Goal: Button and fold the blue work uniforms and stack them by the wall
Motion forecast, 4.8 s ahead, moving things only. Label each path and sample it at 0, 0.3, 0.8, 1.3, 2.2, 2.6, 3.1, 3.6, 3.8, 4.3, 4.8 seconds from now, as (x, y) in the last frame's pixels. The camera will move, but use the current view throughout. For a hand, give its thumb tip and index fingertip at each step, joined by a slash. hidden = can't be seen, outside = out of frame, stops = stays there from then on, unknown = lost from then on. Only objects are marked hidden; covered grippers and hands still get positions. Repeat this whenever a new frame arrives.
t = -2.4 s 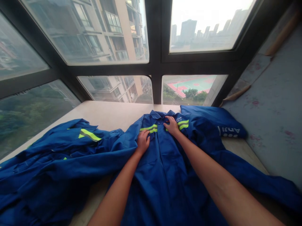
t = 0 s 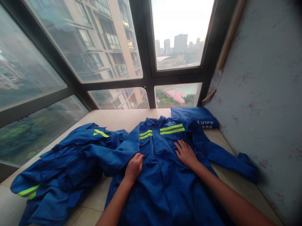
blue work jacket with reflective stripes: (162, 169) (161, 168) (161, 168) (160, 168) (160, 166) (159, 164) (160, 160) (160, 160) (159, 159) (159, 154) (158, 153)
left hand: (142, 159)/(145, 156) (143, 150)/(142, 143) (137, 139)/(138, 139) (143, 145)/(141, 144) unknown
right hand: (177, 151)/(174, 143) (176, 151)/(175, 143) (177, 151)/(175, 143) (177, 151)/(175, 143) (176, 148)/(175, 143) (176, 116)/(176, 116) (171, 114)/(172, 114) (173, 117)/(172, 116) (164, 116)/(166, 118) (165, 113)/(166, 114) (163, 109)/(165, 113)

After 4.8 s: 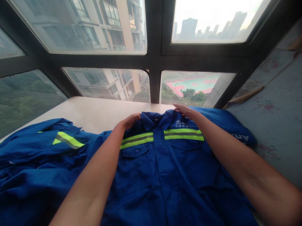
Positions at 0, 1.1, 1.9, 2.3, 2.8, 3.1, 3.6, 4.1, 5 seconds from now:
blue work jacket with reflective stripes: (160, 176) (160, 174) (167, 188) (166, 198) (174, 225) (165, 196) (165, 196) (170, 186) (167, 183)
crumpled blue work uniform: (33, 169) (33, 169) (33, 169) (33, 169) (33, 169) (33, 169) (33, 169) (19, 180) (24, 162)
left hand: (144, 117)/(145, 119) (146, 108)/(144, 110) (96, 180)/(95, 160) outside outside/(85, 206) (136, 203)/(136, 180) (138, 182)/(137, 164) (62, 187)/(65, 172) outside/(115, 203)
right hand: (172, 108)/(173, 114) (170, 103)/(170, 106) (225, 137)/(220, 130) (247, 193)/(239, 178) (261, 169)/(245, 153) (192, 193)/(183, 177) (189, 167)/(184, 154) (202, 180)/(195, 165) (199, 185)/(194, 169)

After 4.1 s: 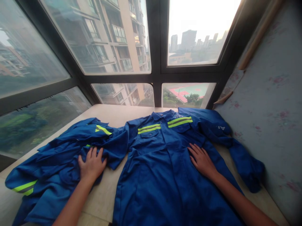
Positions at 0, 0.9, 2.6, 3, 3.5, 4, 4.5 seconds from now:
blue work jacket with reflective stripes: (169, 160) (167, 158) (165, 161) (164, 161) stops
crumpled blue work uniform: (61, 164) (66, 150) stops
left hand: (102, 157)/(102, 149) (135, 181)/(133, 168) unknown
right hand: (191, 156)/(187, 147) (188, 158)/(185, 149) outside (244, 219)/(234, 209) (185, 176)/(182, 163) (190, 137)/(187, 137) (184, 112)/(185, 111)

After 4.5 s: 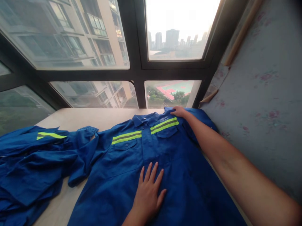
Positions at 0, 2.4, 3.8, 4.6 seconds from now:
left hand: (162, 188)/(165, 170) (174, 188)/(174, 173) (182, 148)/(175, 146) (190, 190)/(180, 173)
right hand: (170, 115)/(171, 113) (190, 133)/(186, 135) (190, 153)/(188, 155) unknown

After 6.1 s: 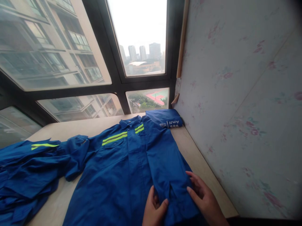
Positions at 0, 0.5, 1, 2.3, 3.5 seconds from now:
left hand: (169, 201)/(161, 184) (151, 153)/(147, 149) (148, 117)/(147, 120) (162, 208)/(156, 189) (163, 213)/(168, 207)
right hand: (187, 189)/(185, 175) (178, 145)/(179, 142) (169, 127)/(170, 125) (184, 178)/(184, 167) (166, 186)/(161, 171)

